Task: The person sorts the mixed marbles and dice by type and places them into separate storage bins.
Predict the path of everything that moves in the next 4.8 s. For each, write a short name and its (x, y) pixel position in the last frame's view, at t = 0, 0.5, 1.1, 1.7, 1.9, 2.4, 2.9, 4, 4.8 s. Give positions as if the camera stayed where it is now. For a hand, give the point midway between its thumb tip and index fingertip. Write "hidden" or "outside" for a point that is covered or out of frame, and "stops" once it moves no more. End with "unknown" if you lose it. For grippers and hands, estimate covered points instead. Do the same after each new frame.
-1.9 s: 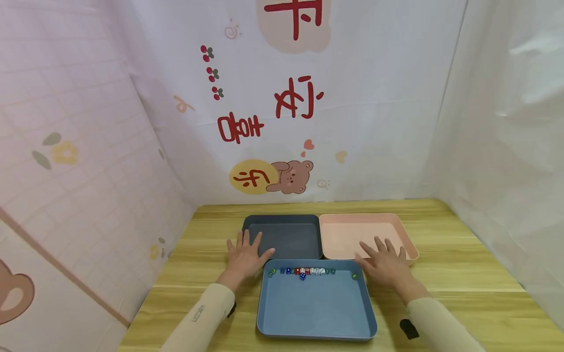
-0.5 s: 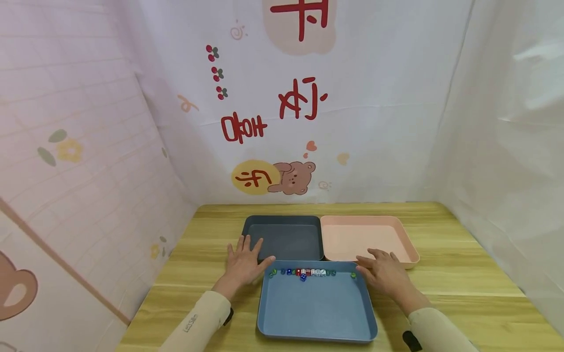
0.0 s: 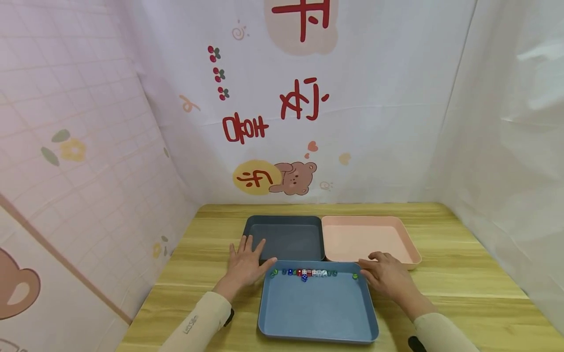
dark blue glass marble: (285, 272) (285, 272) (285, 272) (285, 272) (285, 272) (285, 272) (285, 272) (284, 272) (281, 248)

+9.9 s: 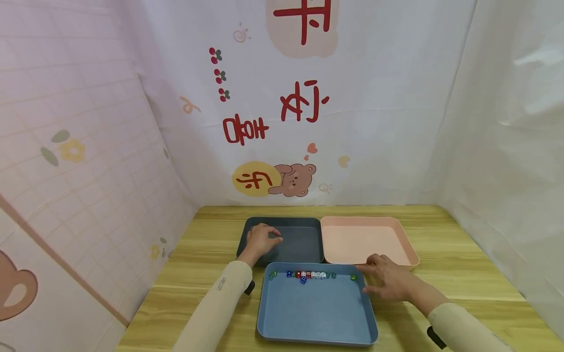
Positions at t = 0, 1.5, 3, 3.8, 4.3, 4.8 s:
blue die: (289, 274) (289, 274) (289, 274) (289, 276) (289, 273) (290, 262)
left hand: (282, 240) (290, 250) (289, 277) (289, 280) (290, 277) (291, 267)

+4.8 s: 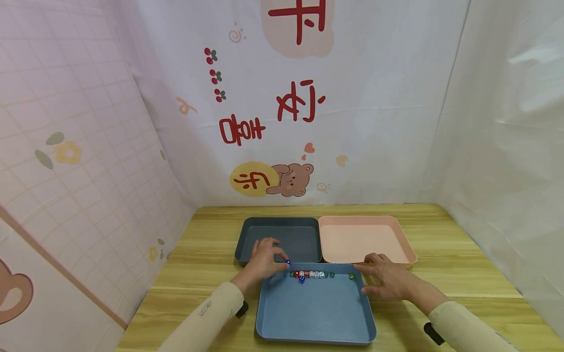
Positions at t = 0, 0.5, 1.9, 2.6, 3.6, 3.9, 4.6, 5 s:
blue die: (288, 262) (292, 249) (336, 228) (332, 246) stops
left hand: (288, 267) (293, 253) (337, 232) (333, 227) (310, 234) (299, 238) (286, 259) (288, 270)

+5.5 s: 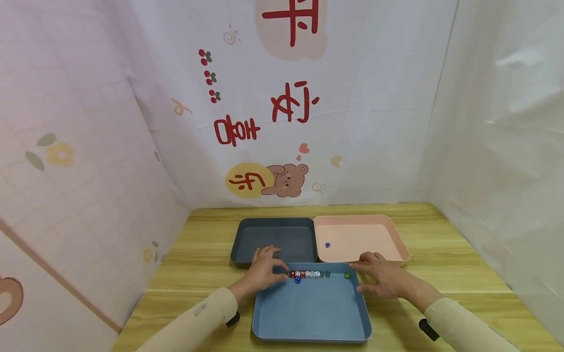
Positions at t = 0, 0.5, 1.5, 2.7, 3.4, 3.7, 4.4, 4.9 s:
green glass marble: (288, 274) (287, 275) (284, 270) (275, 232) (274, 234) (285, 229) stops
left hand: (287, 278) (287, 279) (287, 274) (277, 235) (275, 240) (274, 238) (273, 236) (278, 243)

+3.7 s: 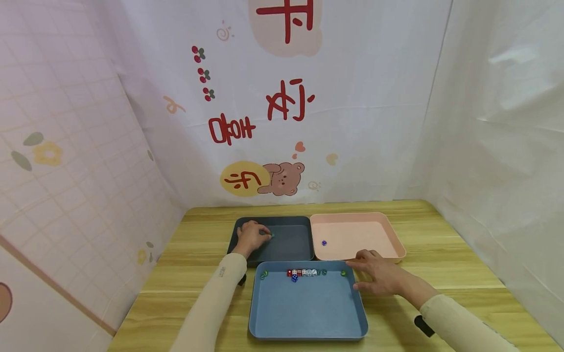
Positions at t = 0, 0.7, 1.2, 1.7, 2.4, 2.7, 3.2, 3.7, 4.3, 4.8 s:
red die: (289, 273) (289, 273) (289, 273) (289, 273) (289, 273) (289, 273) (289, 274) (289, 274) (287, 264) (295, 245)
left hand: (271, 237) (270, 235) (275, 242) (282, 254) (289, 275) (289, 275) (288, 278) (289, 278) (289, 271) (296, 251)

